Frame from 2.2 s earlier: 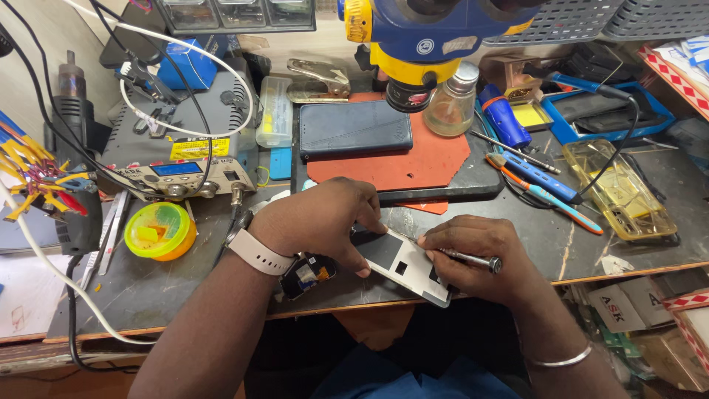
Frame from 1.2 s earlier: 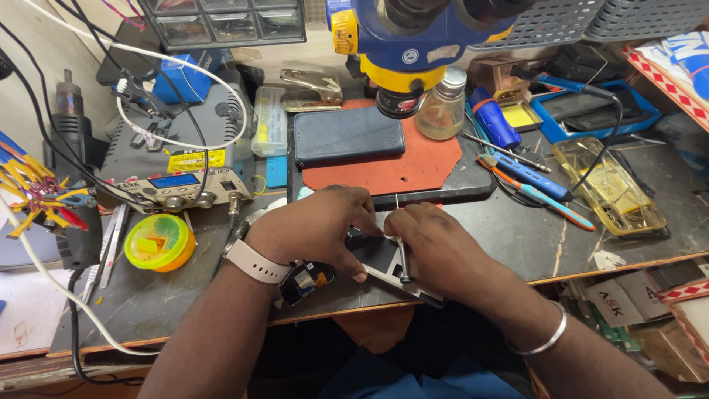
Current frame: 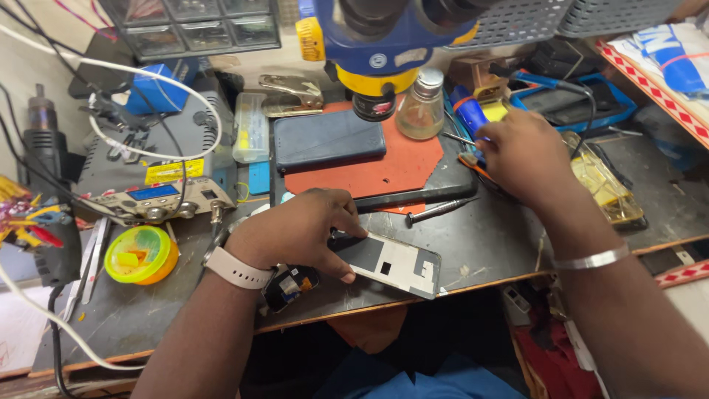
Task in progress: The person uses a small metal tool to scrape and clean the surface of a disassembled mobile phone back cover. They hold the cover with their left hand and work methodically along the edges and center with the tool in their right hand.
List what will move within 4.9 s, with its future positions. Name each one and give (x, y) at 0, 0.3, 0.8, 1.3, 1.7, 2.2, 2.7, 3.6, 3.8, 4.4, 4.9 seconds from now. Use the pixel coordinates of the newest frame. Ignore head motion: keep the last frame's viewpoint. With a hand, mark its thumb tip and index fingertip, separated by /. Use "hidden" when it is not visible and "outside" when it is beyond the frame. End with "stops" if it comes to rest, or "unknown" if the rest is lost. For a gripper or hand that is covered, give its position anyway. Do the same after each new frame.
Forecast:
thin silver scalpel scraper: (468, 142) (502, 175) (574, 243) (490, 280) (489, 280) (487, 280) (484, 279) (439, 259) (439, 257) (449, 258) (448, 270)
right hand: (478, 146)/(482, 138) (473, 131)/(475, 128) (573, 244)/(532, 210) (450, 268)/(460, 264) (452, 268)/(464, 266) (452, 269)/(463, 265) (450, 266)/(461, 263) (409, 256)/(418, 252) (407, 254)/(417, 248) (414, 258)/(420, 249) (413, 266)/(421, 260)

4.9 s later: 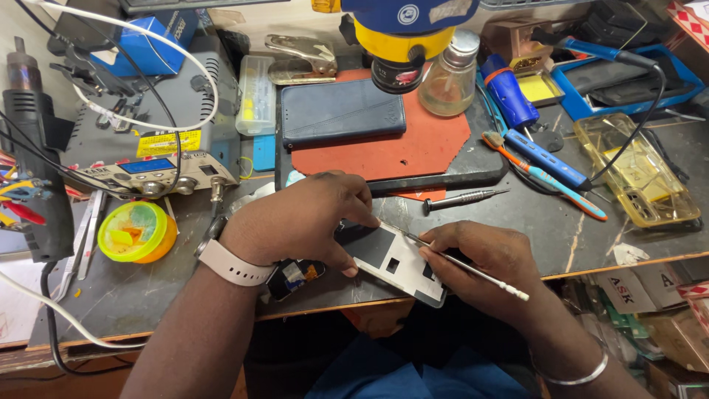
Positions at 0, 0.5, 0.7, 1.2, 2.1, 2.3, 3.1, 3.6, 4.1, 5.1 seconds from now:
thin silver scalpel scraper: (468, 266) (464, 269) (467, 267) (461, 264) (488, 259) (486, 257) (464, 257) (450, 250) (488, 268) (447, 248)
right hand: (426, 255)/(436, 249) (422, 256)/(437, 251) (426, 254)/(441, 251) (424, 251)/(438, 249) (445, 248)/(447, 242) (445, 249)/(446, 244) (427, 244)/(426, 240) (415, 243)/(413, 239) (444, 253)/(446, 248) (416, 240)/(415, 234)

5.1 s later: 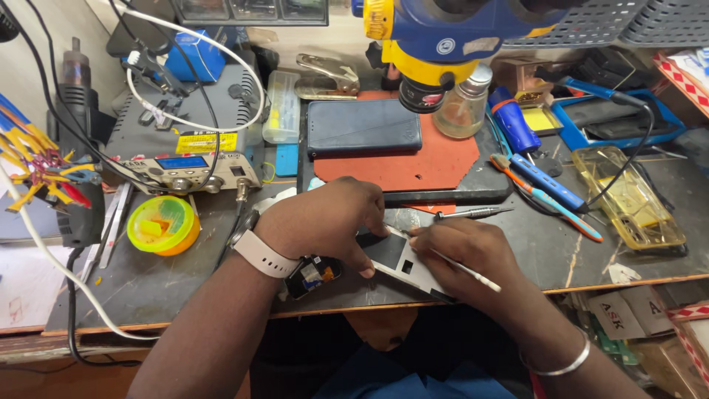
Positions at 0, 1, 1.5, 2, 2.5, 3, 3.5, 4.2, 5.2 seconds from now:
thin silver scalpel scraper: (452, 262) (501, 280) (470, 266) (466, 252) (480, 254) (505, 265) (515, 269) (462, 260) (463, 253)
left hand: (363, 280)/(380, 235) (371, 283)/(386, 237) (364, 282)/(384, 238) (367, 283)/(384, 239) (367, 281)/(385, 237) (362, 280)/(376, 236) (364, 281)/(381, 237) (379, 286)/(394, 245) (388, 278)/(392, 237)
right hand: (422, 253)/(422, 247) (456, 266)/(458, 261) (431, 258)/(433, 251) (429, 251)/(429, 244) (440, 256)/(441, 248) (458, 260)/(460, 254) (462, 266)/(463, 257) (422, 261)/(423, 250) (434, 254)/(428, 243)

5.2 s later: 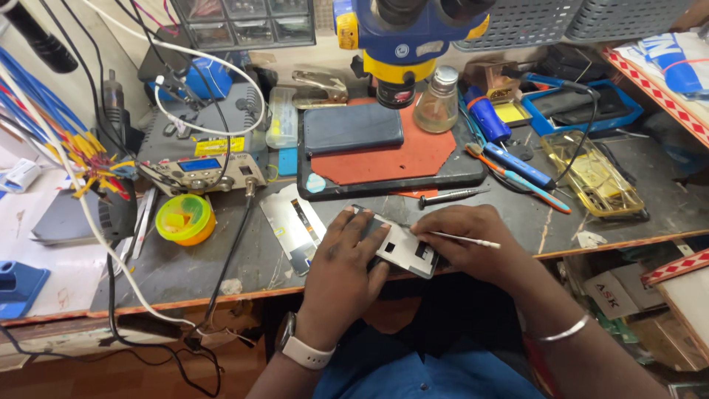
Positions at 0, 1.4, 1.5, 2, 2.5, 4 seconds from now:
thin silver scalpel scraper: (451, 236) (504, 266) (493, 262) (500, 264) (486, 258) (446, 237)
right hand: (425, 239)/(419, 229) (468, 265)/(460, 253) (459, 262)/(452, 249) (465, 263)/(456, 250) (452, 257)/(441, 245) (421, 242)/(413, 230)

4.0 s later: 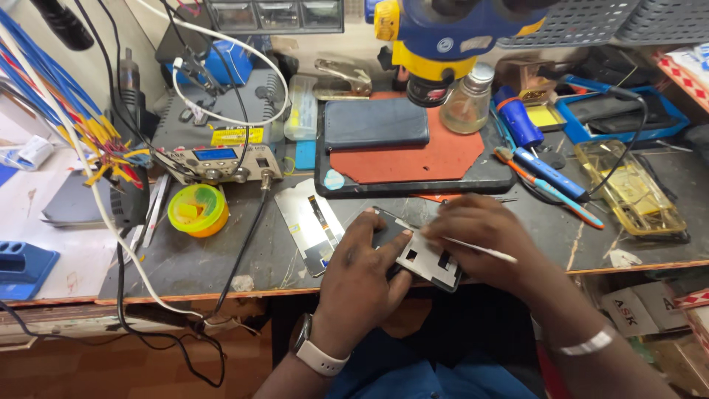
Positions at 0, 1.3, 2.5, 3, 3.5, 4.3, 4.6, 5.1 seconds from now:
thin silver scalpel scraper: (465, 244) (452, 235) (523, 275) (488, 262) (519, 277) (458, 236) (498, 258) (469, 227)
right hand: (437, 246)/(430, 234) (428, 240)/(424, 228) (479, 268)/(481, 259) (449, 258)/(449, 245) (474, 266)/(474, 256) (426, 238)/(426, 227) (455, 252)/(455, 241) (428, 229)/(431, 220)

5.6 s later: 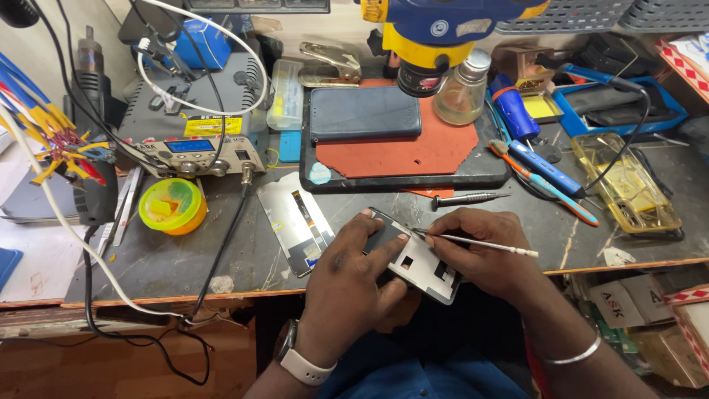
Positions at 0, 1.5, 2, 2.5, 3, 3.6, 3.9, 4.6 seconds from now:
thin silver scalpel scraper: (476, 242) (451, 227) (468, 237) (457, 233) (430, 216) (454, 236) (463, 244) (441, 232)
right hand: (429, 242)/(431, 233) (411, 229)/(413, 218) (427, 237)/(430, 225) (417, 233)/(419, 222) (396, 219)/(398, 212) (418, 233)/(420, 225) (427, 241)/(427, 232) (410, 230)/(410, 220)

